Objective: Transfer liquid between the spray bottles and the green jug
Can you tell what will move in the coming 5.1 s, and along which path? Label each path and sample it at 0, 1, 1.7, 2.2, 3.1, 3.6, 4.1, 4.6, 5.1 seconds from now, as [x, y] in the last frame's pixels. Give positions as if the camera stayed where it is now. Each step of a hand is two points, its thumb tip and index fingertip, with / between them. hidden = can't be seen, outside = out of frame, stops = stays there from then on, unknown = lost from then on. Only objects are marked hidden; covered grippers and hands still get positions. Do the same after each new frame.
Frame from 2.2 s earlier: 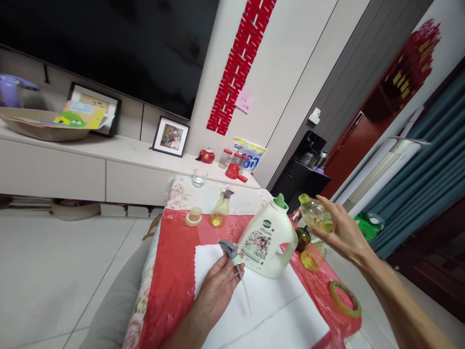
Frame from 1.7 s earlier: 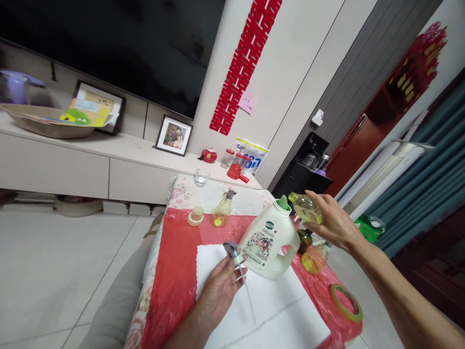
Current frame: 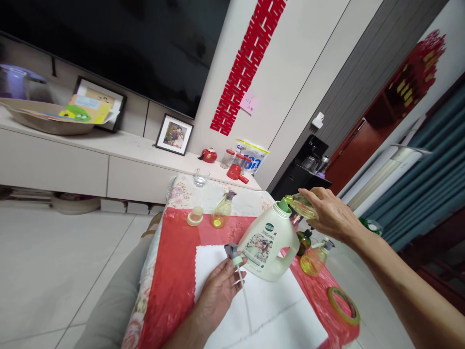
smooth yellow spray bottle: [303, 207] [305, 204] [306, 202] [307, 201] [307, 197] [304, 194] [302, 193] [301, 191] [315, 259]
gray spray head with tube: [234, 254] [234, 254] [233, 254] [233, 254] [233, 254] [233, 254] [232, 254] [232, 254] [227, 247]
right hand: [316, 216]/[299, 191] [319, 212]/[300, 188] [317, 207]/[302, 186] [319, 205]/[303, 186] [323, 201]/[302, 185] [318, 199]/[295, 185] [312, 196]/[293, 186] [312, 198]/[292, 186] [305, 268]/[309, 229]

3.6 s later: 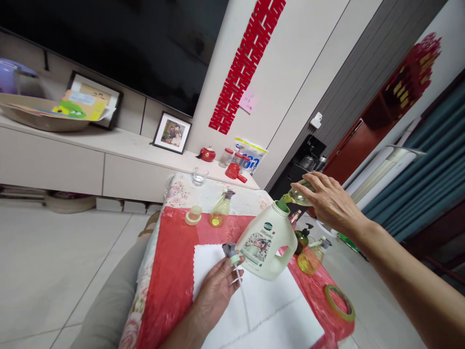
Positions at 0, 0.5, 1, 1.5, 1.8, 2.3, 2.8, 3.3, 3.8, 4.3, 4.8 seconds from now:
smooth yellow spray bottle: [302, 194] [301, 192] [299, 190] [313, 257] [286, 325] [262, 319] [254, 300] [254, 308] [252, 296] [253, 296] [257, 294]
gray spray head with tube: [231, 253] [231, 253] [230, 254] [226, 246] [217, 242] [230, 251] [235, 257] [236, 257] [228, 253] stops
left hand: [232, 261]/[233, 256] [233, 259]/[233, 256] [232, 260]/[234, 254] [231, 256]/[229, 250] [219, 249]/[219, 247] [232, 258]/[233, 252] [239, 266]/[242, 257] [240, 267]/[242, 260] [233, 261]/[234, 256] stops
right hand: [317, 199]/[294, 185] [311, 195]/[291, 186] [310, 198]/[291, 186] [303, 267]/[307, 228] [284, 342]/[285, 293] [257, 332]/[269, 288] [248, 312]/[264, 277] [274, 294]/[264, 281] [255, 316]/[276, 284] [248, 326]/[270, 281] [255, 317]/[279, 281]

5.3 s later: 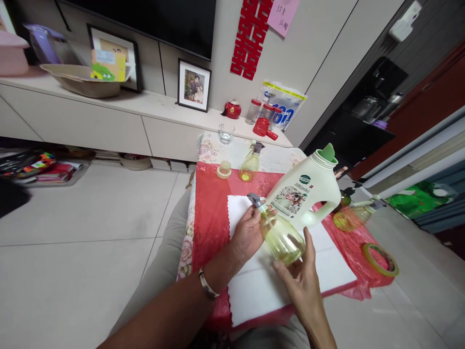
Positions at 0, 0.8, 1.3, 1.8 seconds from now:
right hand: [282, 256]/[307, 231] [303, 250]/[287, 237] [306, 249]/[292, 234] [300, 255]/[294, 233]

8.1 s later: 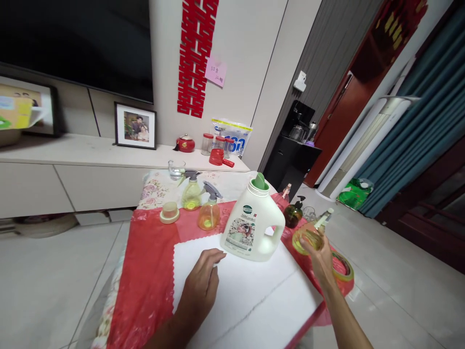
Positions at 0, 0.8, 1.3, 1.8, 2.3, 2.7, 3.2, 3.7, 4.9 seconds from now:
ribbed yellow spray bottle: [309, 238] outside [241, 345] [236, 327] [253, 324] [315, 261] [301, 193] [292, 186] [287, 181]
gray spray head with pale green trigger: [325, 217] [260, 310] [248, 279] [230, 253] [184, 225] [191, 235] stops
left hand: [214, 267]/[226, 259] [249, 346]/[262, 319] [245, 303]/[256, 284] [239, 283]/[243, 253] [190, 232]/[192, 218] [197, 245]/[194, 237] [200, 247]/[197, 240] stops

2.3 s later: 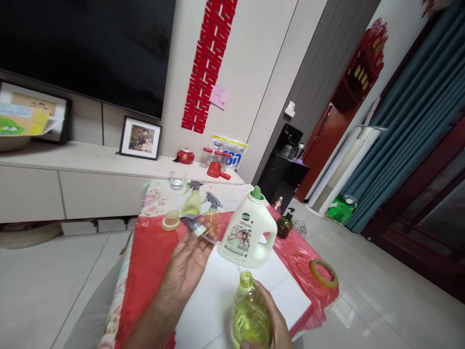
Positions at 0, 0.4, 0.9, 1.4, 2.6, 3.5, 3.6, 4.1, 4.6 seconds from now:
ribbed yellow spray bottle: [251, 315] [302, 259] [290, 204] [283, 198] [279, 193] stops
gray spray head with pale green trigger: [195, 227] [196, 239] stops
left hand: [200, 233]/[201, 222] [201, 248]/[199, 241] [203, 250]/[201, 244] stops
right hand: [247, 344]/[250, 281] [294, 268]/[303, 238] [283, 215]/[290, 191] [279, 208]/[283, 184] [282, 203]/[277, 180] [284, 200]/[277, 178] stops

